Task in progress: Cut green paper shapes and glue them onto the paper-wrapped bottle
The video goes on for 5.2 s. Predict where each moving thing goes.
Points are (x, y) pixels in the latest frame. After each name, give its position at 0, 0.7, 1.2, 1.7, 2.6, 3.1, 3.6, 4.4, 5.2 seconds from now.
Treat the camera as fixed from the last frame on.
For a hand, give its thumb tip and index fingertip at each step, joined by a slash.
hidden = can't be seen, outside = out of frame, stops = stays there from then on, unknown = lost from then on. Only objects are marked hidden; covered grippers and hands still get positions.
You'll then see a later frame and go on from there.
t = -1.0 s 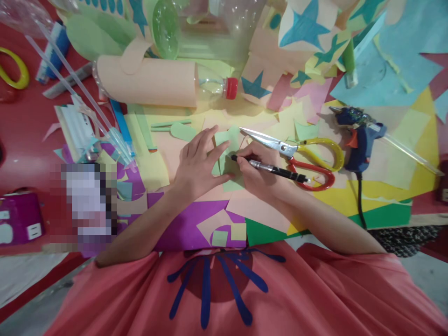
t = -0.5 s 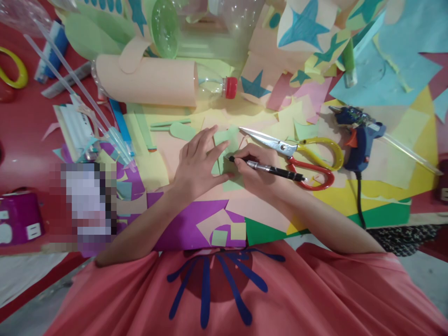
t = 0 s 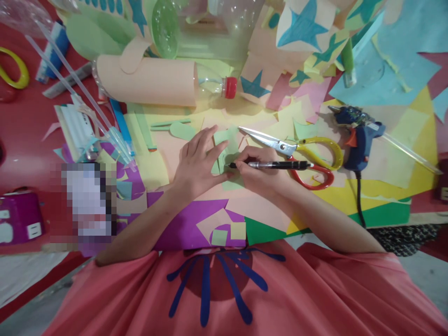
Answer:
black pen: (270, 165) (268, 167) (276, 166) (281, 164) (285, 164) (270, 173) (282, 169) (283, 170) (285, 165)
right hand: (233, 165)/(237, 171) (234, 161)/(236, 165) (240, 158)/(242, 163) (245, 156)/(246, 162) (247, 157)/(256, 164) (233, 169)/(234, 173) (243, 165)/(249, 172) (246, 165)/(250, 170) (249, 157)/(251, 164)

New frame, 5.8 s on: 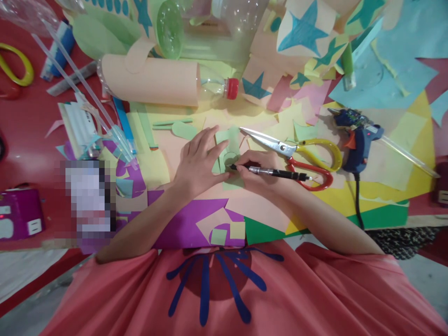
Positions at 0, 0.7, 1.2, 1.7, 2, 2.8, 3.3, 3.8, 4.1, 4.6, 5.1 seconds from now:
black pen: (270, 173) (284, 163) (270, 171) (271, 171) (271, 171) (270, 171) (270, 171) (269, 171) (268, 171) (271, 170) (284, 161)
left hand: (227, 172)/(228, 145) (223, 170)/(227, 143) (225, 170)/(229, 143) (225, 170)/(228, 143) (225, 170)/(228, 142) (216, 159)/(231, 145) (217, 159)/(230, 144) (217, 160)/(231, 145) (222, 164)/(230, 145) (222, 164)/(229, 144) (227, 170)/(228, 142)
right hand: (233, 169)/(233, 173) (245, 151)/(246, 153) (233, 164)/(234, 167) (236, 163)/(239, 167) (234, 164)/(236, 170) (233, 172)/(236, 177) (234, 173)/(236, 177) (232, 174)/(240, 180) (234, 177)/(239, 183) (228, 183)/(247, 183) (243, 158)/(238, 156)

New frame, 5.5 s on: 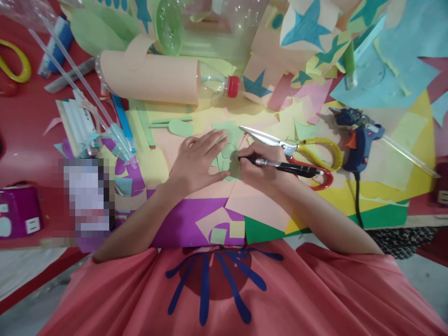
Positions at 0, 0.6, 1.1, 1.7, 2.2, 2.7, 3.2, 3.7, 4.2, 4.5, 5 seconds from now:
black pen: (278, 165) (280, 165) (288, 162) (282, 166) (285, 166) (286, 170) (283, 172) (276, 176) (277, 175) (284, 172) (289, 158)
right hand: (242, 160)/(239, 163) (243, 160)/(239, 163) (246, 166)/(252, 171) (240, 161)/(243, 165) (241, 164)/(249, 168) (239, 173)/(250, 176) (238, 174)/(243, 180) (234, 176)/(240, 182) (236, 175)/(239, 180) (233, 176)/(249, 180) (248, 154)/(252, 161)

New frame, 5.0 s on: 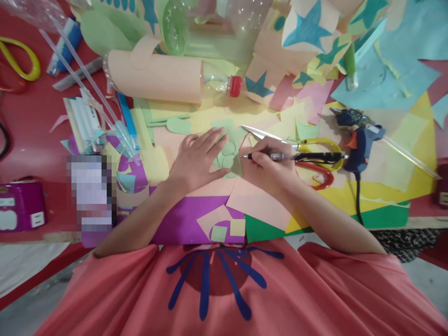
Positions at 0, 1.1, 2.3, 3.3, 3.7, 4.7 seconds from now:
black pen: (290, 157) (275, 161) (273, 162) (276, 162) (291, 156) (282, 159)
light green paper strip with drawn ovals: (228, 148) (233, 177) stops
left hand: (227, 167)/(227, 138) (226, 194)/(242, 176) (226, 193)/(241, 174) (225, 193)/(243, 174) (223, 190)/(238, 171) (222, 189)/(239, 175)
right hand: (250, 153)/(253, 160) (232, 161)/(250, 172) (231, 158)/(241, 166) (239, 149)/(246, 161) (247, 148)/(262, 162) (240, 155)/(256, 166)

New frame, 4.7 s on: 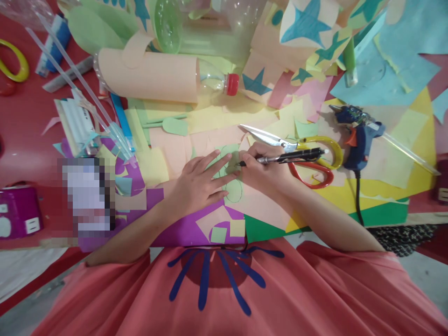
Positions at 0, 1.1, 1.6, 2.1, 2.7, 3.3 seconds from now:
black pen: (281, 159) (279, 159) hidden hidden (288, 154) (290, 153)
right hand: (239, 154)/(255, 166) (239, 150)/(249, 160) unknown

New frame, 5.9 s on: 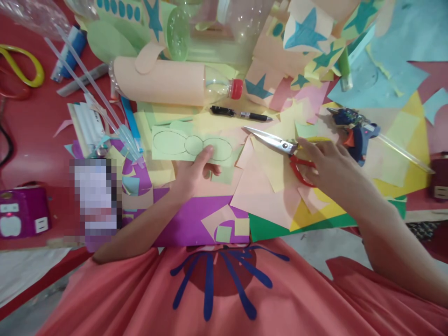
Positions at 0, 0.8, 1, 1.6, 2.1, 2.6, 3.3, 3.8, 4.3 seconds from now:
light green paper strip with drawn ovals: (193, 146) (188, 146) (183, 151) (187, 157) (185, 152) (188, 161) (186, 150) (190, 141) (198, 140)
scissors with red and yellow handles: (294, 149) hidden hidden (258, 192) (257, 193) (257, 193) (263, 194) (267, 194) (269, 195)
left hand: (218, 144)/(214, 158) (228, 150)/(219, 173) (222, 145)/(219, 172) (221, 149)/(226, 174) (219, 144)/(224, 172) (227, 147)/(227, 178) (222, 148)/(224, 175) (224, 146)/(225, 169) (227, 158)/(222, 172)

